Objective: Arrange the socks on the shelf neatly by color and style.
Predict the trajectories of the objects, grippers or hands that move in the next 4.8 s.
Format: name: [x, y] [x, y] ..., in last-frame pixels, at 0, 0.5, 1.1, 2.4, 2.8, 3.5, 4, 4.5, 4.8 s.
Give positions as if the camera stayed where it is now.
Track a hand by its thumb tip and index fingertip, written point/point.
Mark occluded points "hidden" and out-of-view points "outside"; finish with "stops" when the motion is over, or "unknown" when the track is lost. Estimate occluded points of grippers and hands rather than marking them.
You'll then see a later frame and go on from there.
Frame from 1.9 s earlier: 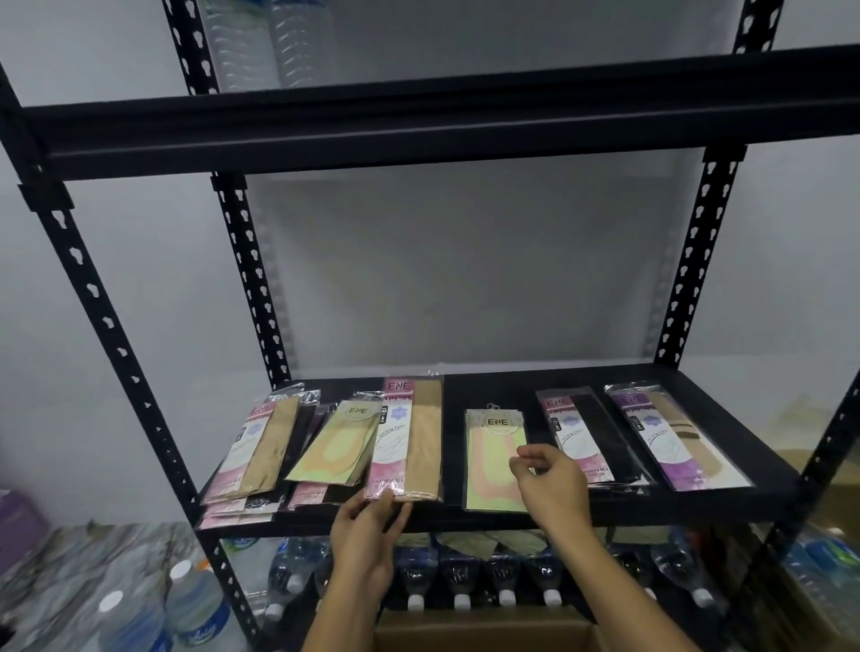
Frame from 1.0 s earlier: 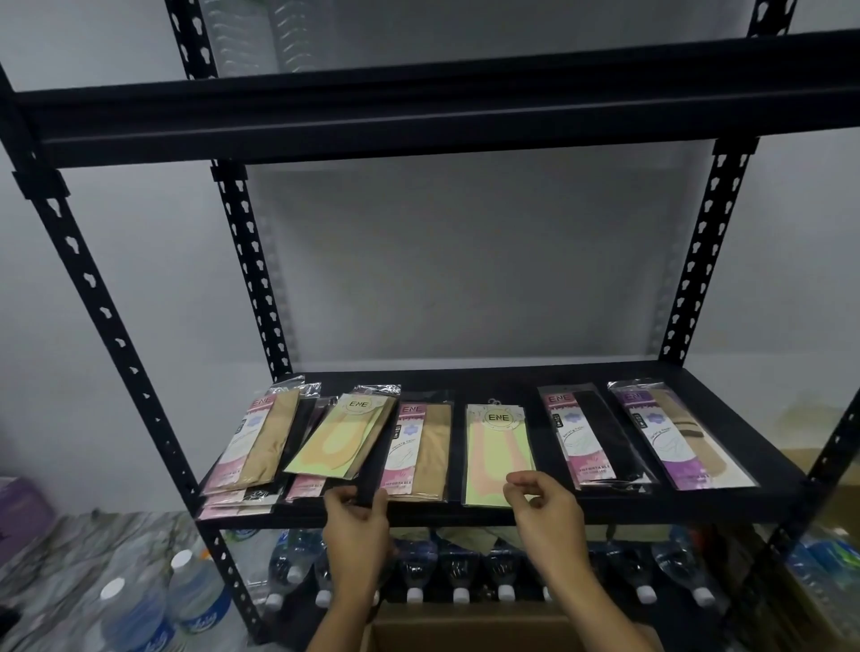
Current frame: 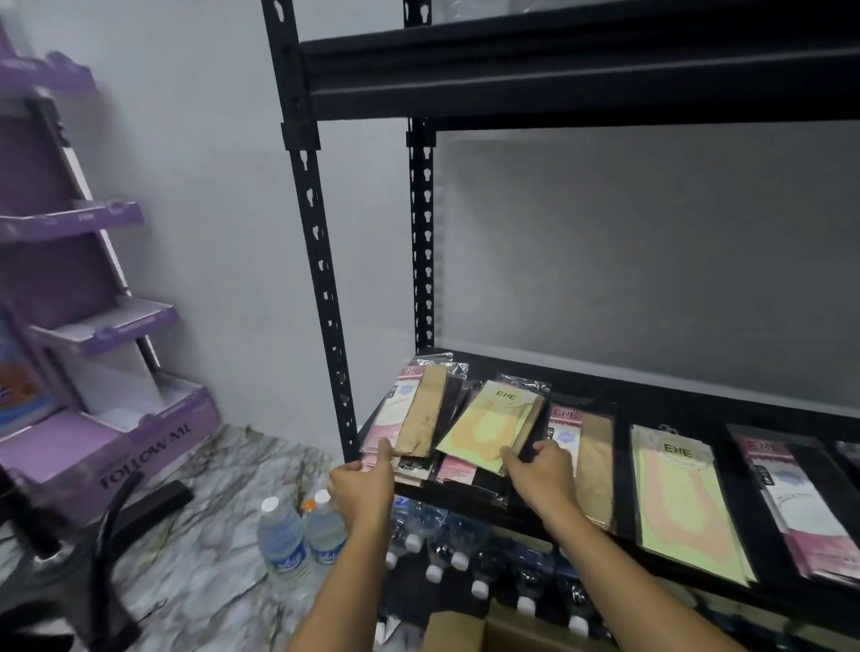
beige stockings pack with pink label: [410, 410] [408, 414] [403, 419] [599, 386] [593, 389] [580, 400] [582, 410] [586, 415] [592, 454]
green pack of peach liner socks: [489, 425] [494, 426] [499, 415] [763, 427] [745, 435] [692, 487] [695, 491] [697, 499] [698, 508]
left hand: [384, 438]/[364, 465] [376, 449]/[361, 456] [382, 463]/[354, 459] [581, 478]/[548, 454] [573, 480]/[545, 461] [560, 487]/[530, 467] [561, 494]/[531, 474] [563, 500]/[535, 480] [572, 506]/[548, 488]
right hand: [501, 445]/[532, 446] [508, 458]/[515, 468] [515, 460]/[525, 439] [802, 514]/[829, 484] [787, 518]/[807, 491] [737, 535]/[740, 518] [744, 529]/[749, 511] [748, 516]/[747, 498] [776, 521]/[768, 505]

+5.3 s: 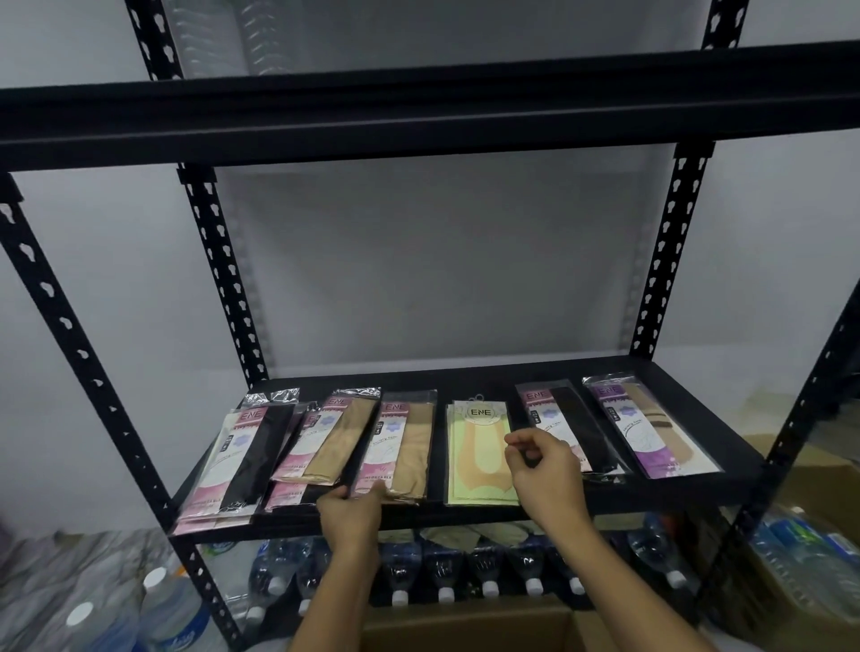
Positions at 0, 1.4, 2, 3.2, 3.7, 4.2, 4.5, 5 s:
black stockings pack with pink label: [242, 458] [242, 458] [225, 485] [380, 380] [349, 381] [281, 406] [266, 415] [266, 426]
beige stockings pack with pink label: [328, 437] [328, 437] [334, 429] [506, 370] [485, 384] [416, 399] [402, 426] [394, 440]
left hand: [386, 481]/[353, 489] [205, 507]/[176, 524] [198, 540]/[162, 546] [367, 472]/[337, 452] [337, 472]/[314, 457] [263, 500]/[237, 483] [244, 507]/[224, 491] [243, 514]/[217, 503]
right hand: [509, 449]/[503, 440] [313, 454]/[342, 469] [349, 451]/[362, 440] [529, 434]/[542, 414] [507, 446]/[517, 428] [435, 451]/[446, 435] [415, 454]/[427, 449] [406, 460]/[422, 471]

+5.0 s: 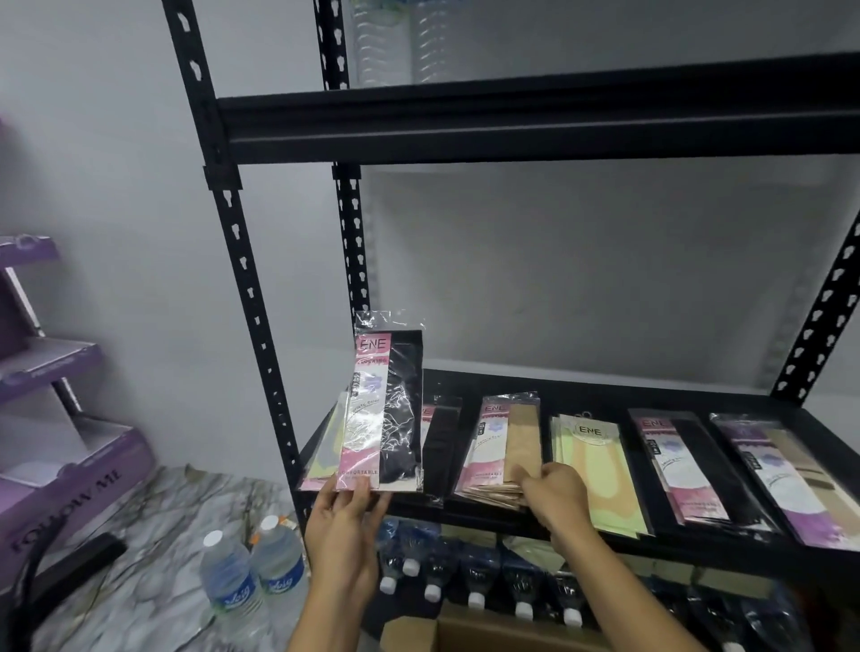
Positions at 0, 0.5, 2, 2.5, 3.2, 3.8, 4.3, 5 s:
black stockings pack with pink label: [383, 407] [415, 404] [682, 467] stops
green pack of grey liner socks: [327, 446] [327, 446] [327, 446] [327, 446] [327, 446] [351, 438] [341, 463] [355, 438]
black stockings pack with pink label: [438, 441] [438, 441] [438, 441] [438, 441] [438, 441] [438, 441] [422, 438] [462, 410]
left hand: [370, 485]/[344, 470] [402, 488]/[371, 470] [713, 517]/[687, 507] [638, 484]/[611, 468] [330, 473]/[310, 480] [326, 471]/[305, 482] [294, 503]/[279, 493] [326, 502]/[317, 491]
right hand: [518, 466]/[530, 480] [546, 442]/[555, 427] [842, 543]/[850, 530] [751, 527]/[757, 513] [464, 456]/[470, 464] [415, 464]/[444, 478] [422, 456]/[444, 453] [488, 437]/[497, 430]

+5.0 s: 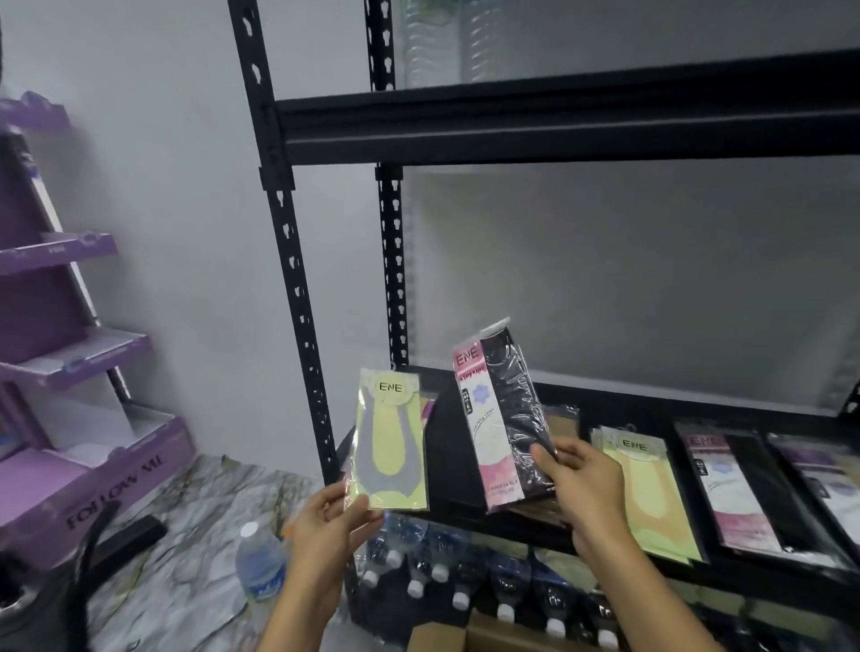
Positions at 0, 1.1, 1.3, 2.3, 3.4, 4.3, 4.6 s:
green pack of grey liner socks: [391, 440] [541, 397] [569, 400] [585, 425] [659, 485] [647, 489] [647, 489]
black stockings pack with pink label: [503, 417] [657, 421] [702, 429] [734, 487] [737, 488] [722, 470] [722, 470]
left hand: [364, 502]/[355, 491] [517, 484]/[503, 473] [552, 487]/[537, 477] [570, 507]/[548, 489] [640, 518]/[627, 505] [633, 482]/[628, 469] [529, 476]/[524, 463]
right hand: [531, 447]/[540, 440] [717, 498]/[725, 479] [769, 511]/[782, 493] [813, 499]/[828, 506] [852, 507]/[856, 511] [778, 498]/[785, 497] [678, 501]/[682, 494]

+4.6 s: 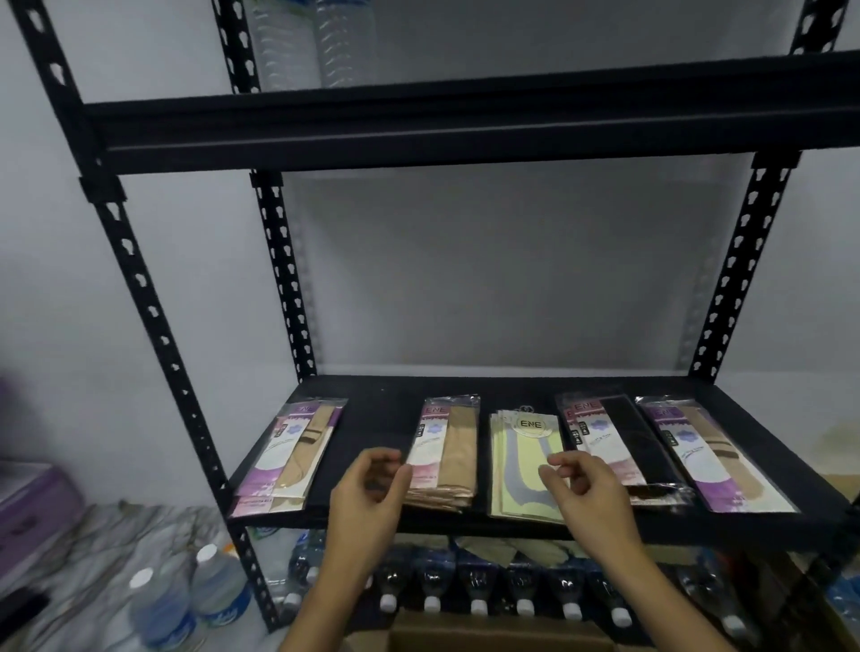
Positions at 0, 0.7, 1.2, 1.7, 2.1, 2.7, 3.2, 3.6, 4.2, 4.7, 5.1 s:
beige socks pack with purple label: [289, 456] [289, 456] [289, 456] [284, 462] [296, 463] [310, 449] [363, 415] [434, 419] [540, 422] [613, 418] [731, 446]
beige ankle socks pack with pink label: hidden hidden hidden [259, 515] [249, 490] [245, 480] [256, 447] [288, 424] [404, 413] [477, 412] [540, 428]
left hand: [410, 469]/[404, 457] [238, 506]/[229, 528] [241, 510]/[239, 519] [238, 523]/[231, 529] [227, 533]/[223, 539] [216, 547]/[210, 550] [230, 533]/[224, 531] [305, 527]/[294, 504] [396, 510]/[387, 486] [462, 506]/[454, 481] [526, 524]/[516, 496]
right hand: [542, 469]/[546, 462] [320, 472]/[327, 474] [313, 469]/[321, 483] [312, 486]/[313, 493] [286, 477]/[321, 483] [309, 464]/[329, 451] [369, 447]/[388, 433] [448, 460]/[461, 441] [560, 468]/[570, 453] [641, 462]/[651, 448] [767, 456]/[777, 453]

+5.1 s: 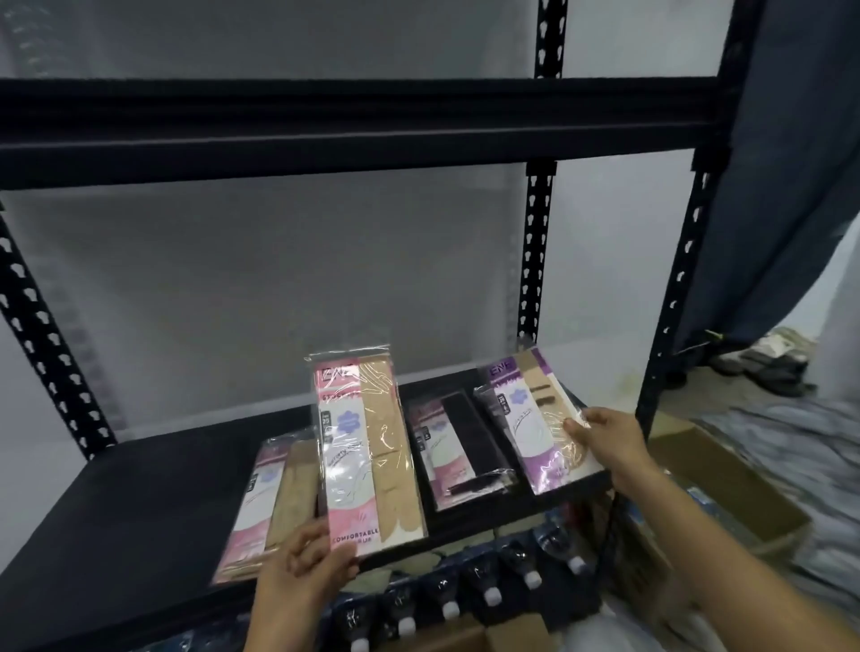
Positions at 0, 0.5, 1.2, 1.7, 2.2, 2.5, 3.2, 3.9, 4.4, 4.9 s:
beige ankle socks pack with pink label: [367, 453] [355, 459] [398, 435] [341, 446] [272, 479] [273, 494] [273, 494] [273, 496] [240, 500] [170, 501]
left hand: [360, 563]/[348, 534] [351, 567]/[343, 541] [409, 544]/[379, 507] [333, 550]/[318, 525] [243, 565]/[241, 547] [240, 543]/[242, 539] [230, 516]/[214, 516] [233, 538]/[256, 516] [198, 544]/[222, 526] [119, 548]/[146, 524]
right hand: [564, 424]/[573, 419] [556, 424]/[561, 420] [550, 422]/[565, 414] [459, 427]/[459, 419] [369, 485]/[365, 479] [374, 491]/[370, 485] [300, 496]/[312, 481] [285, 526]/[291, 501] [254, 530]/[255, 505] [173, 533]/[186, 510]

